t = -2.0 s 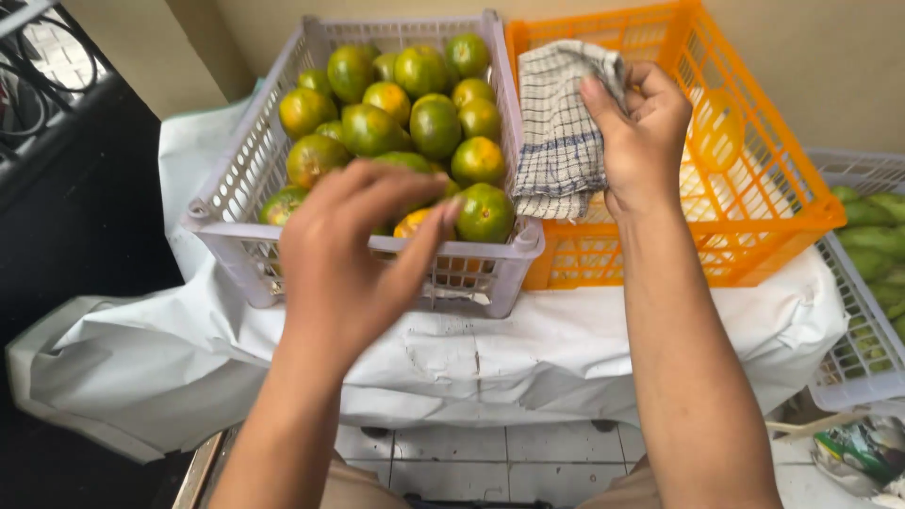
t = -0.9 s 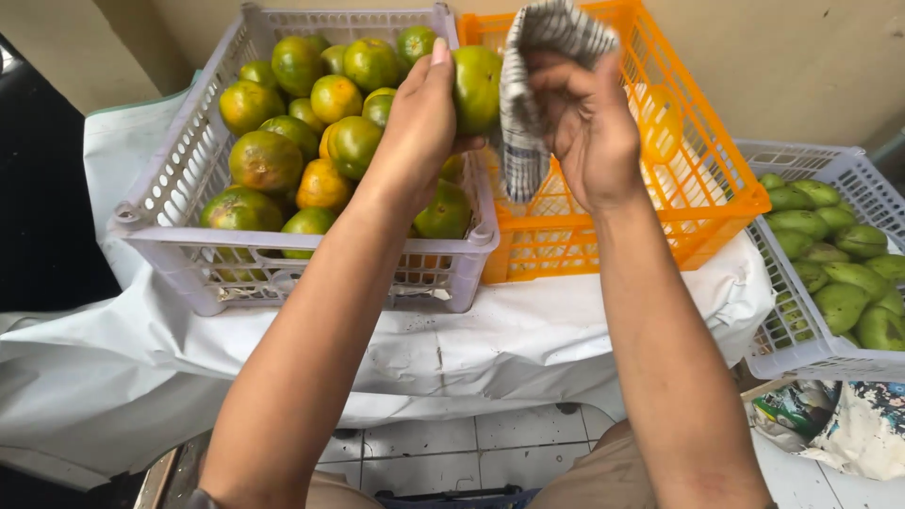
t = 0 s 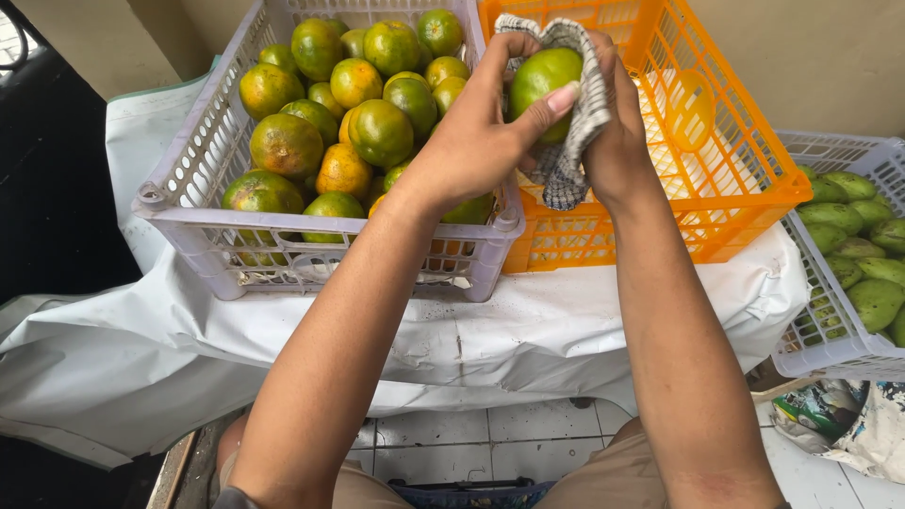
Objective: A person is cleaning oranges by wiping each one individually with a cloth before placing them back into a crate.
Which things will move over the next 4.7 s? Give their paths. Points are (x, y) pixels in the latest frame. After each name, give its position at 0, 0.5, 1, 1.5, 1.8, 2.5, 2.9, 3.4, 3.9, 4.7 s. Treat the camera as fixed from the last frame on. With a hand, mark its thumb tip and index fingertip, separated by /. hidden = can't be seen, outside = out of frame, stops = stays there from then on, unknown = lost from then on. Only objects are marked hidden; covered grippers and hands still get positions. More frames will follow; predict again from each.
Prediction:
checkered cloth: (580, 113) (547, 114) (546, 106) (546, 107) (547, 104) (528, 112) (542, 108) (549, 111) (550, 120) (543, 111)
green orange: (546, 91) (524, 72) (520, 66) (509, 84) (505, 92) (507, 81) (499, 80) (501, 92) (511, 102) (510, 90)
left hand: (567, 87)/(543, 60) (529, 56)/(533, 43) (513, 58)/(509, 40) (534, 77)/(507, 47) (498, 43)/(495, 80) (494, 38)/(512, 92) (487, 45)/(500, 71) (512, 78)/(495, 72) (492, 66)/(517, 53) (488, 64)/(487, 85)
right hand: (582, 59)/(548, 46) (551, 76)/(544, 27) (537, 84)/(539, 24) (540, 105)/(530, 39) (542, 89)/(518, 77) (513, 130)/(520, 35) (527, 102)/(531, 60) (544, 84)/(531, 49) (547, 84)/(527, 52) (521, 128)/(539, 41)

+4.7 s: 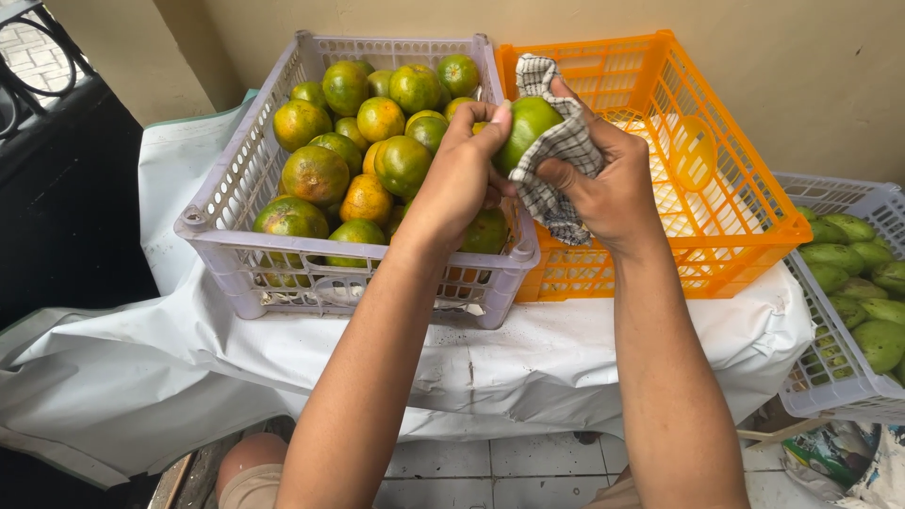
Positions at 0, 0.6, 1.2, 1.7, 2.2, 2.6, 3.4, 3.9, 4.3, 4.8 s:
left hand: (508, 110)/(505, 127) (528, 117)/(520, 130) (543, 120)/(534, 109) (516, 113)/(507, 123) (507, 109)/(523, 116) (519, 101)/(519, 111) (501, 106)/(523, 122) (518, 111)/(512, 121) (520, 109)/(531, 103) (510, 106)/(521, 93)
right hand: (537, 168)/(554, 91) (533, 163)/(542, 92) (532, 166)/(547, 89) (537, 152)/(541, 107) (522, 170)/(546, 85) (536, 149)/(535, 114) (548, 143)/(540, 106) (525, 172)/(550, 88) (530, 156)/(553, 78) (546, 140)/(554, 79)

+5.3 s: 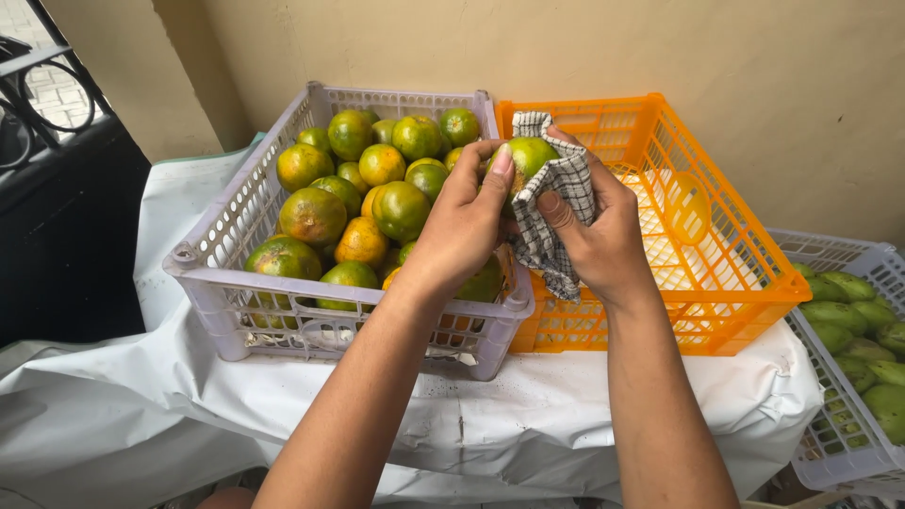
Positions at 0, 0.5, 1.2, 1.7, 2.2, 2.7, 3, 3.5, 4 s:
green orange: (527, 165) (536, 172) (540, 179) (538, 175) (524, 178) (532, 176) (532, 179) (530, 180) (525, 194)
left hand: (502, 150)/(515, 144) (521, 157)/(533, 137) (539, 180)/(530, 153) (510, 166)/(525, 147) (482, 154)/(495, 158) (512, 149)/(531, 149) (535, 162)/(532, 161) (530, 161)/(530, 154) (503, 160)/(513, 171)
right hand: (542, 187)/(550, 132) (528, 204)/(552, 131) (549, 187)/(554, 128) (535, 199)/(550, 134) (553, 187)/(545, 151) (557, 186)/(535, 137) (550, 195)/(538, 139) (544, 193)/(544, 153) (547, 184)/(533, 148)

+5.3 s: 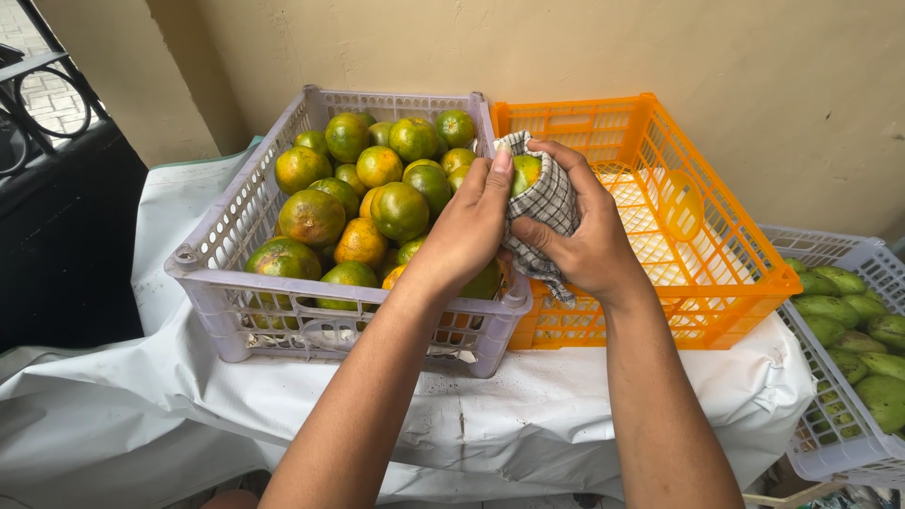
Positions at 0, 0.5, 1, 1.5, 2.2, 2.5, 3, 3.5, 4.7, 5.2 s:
checkered cloth: (542, 212) (548, 210) (551, 201) (565, 209) (548, 257) (567, 209) (551, 217) (530, 201) (547, 194) (552, 205)
green orange: (523, 178) (512, 178) (521, 167) (542, 183) (555, 306) stops
green-yellow orange: (481, 280) (481, 280) (481, 280) (481, 280) (483, 244) (484, 228) (485, 202) (488, 165) (511, 166) (519, 158)
left hand: (502, 150)/(513, 181) (521, 153)/(505, 173) (527, 149)/(504, 151) (539, 158)/(540, 155) (502, 269)/(486, 256) (495, 268)/(485, 249) (510, 181)/(481, 183) (503, 154)/(495, 138) (518, 148)/(527, 135) (530, 159)/(525, 123)
right hand: (514, 217)/(537, 138) (555, 159)/(521, 165) (566, 136)/(542, 167) (568, 150)/(537, 160) (548, 238)/(556, 242) (605, 147)/(600, 154) (590, 156)/(551, 180) (562, 188)/(529, 142) (530, 201)/(540, 130) (565, 168)/(550, 115)

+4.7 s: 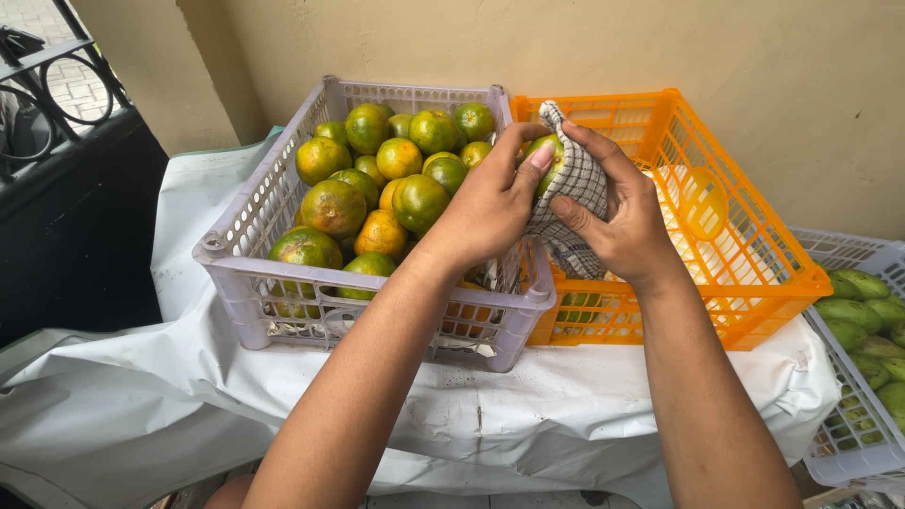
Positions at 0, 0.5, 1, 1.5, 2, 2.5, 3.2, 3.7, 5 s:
green-yellow orange: (549, 161) (560, 152) (565, 150) (546, 159) (558, 150) (563, 148) (555, 157) (562, 161) (564, 159)
left hand: (545, 143)/(553, 130) (557, 155)/(554, 118) (548, 153)/(552, 115) (557, 157)/(541, 128) (536, 144)/(553, 118) (553, 153)/(566, 108) (549, 162)/(555, 121) (554, 176)/(580, 132) (568, 173)/(562, 125)
right hand: (555, 197)/(567, 126) (593, 164)/(578, 110) (578, 175)/(589, 114) (574, 176)/(565, 122) (563, 192)/(591, 107) (594, 170)/(571, 140) (589, 164)/(584, 114) (579, 174)/(577, 115) (585, 173)/(583, 121)

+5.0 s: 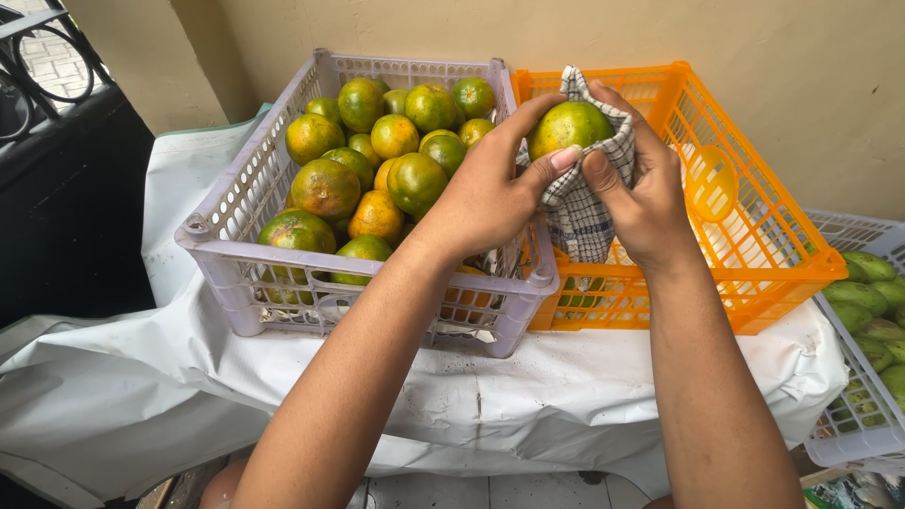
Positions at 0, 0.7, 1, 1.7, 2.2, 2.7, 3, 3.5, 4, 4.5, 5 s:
green-yellow orange: (570, 136) (566, 138) (576, 139) (564, 133) (557, 145) (547, 153) (547, 140) (558, 139) (546, 133) (560, 150) (548, 136)
left hand: (573, 152)/(567, 100) (565, 171)/(582, 103) (571, 161)/(586, 98) (560, 136)/(553, 98) (566, 130)/(567, 101) (568, 136)/(572, 126) (554, 119)/(533, 124) (563, 144)/(577, 99) (506, 91)/(518, 116) (575, 146)/(560, 126) (558, 125)/(537, 133)
right hand: (591, 152)/(589, 95) (607, 146)/(587, 88) (634, 126)/(589, 100) (618, 132)/(585, 100) (588, 164)/(582, 99) (576, 171)/(566, 104) (582, 159)/(579, 117) (568, 177)/(582, 94) (559, 175)/(581, 101) (608, 147)/(579, 98) (562, 185)/(579, 108)

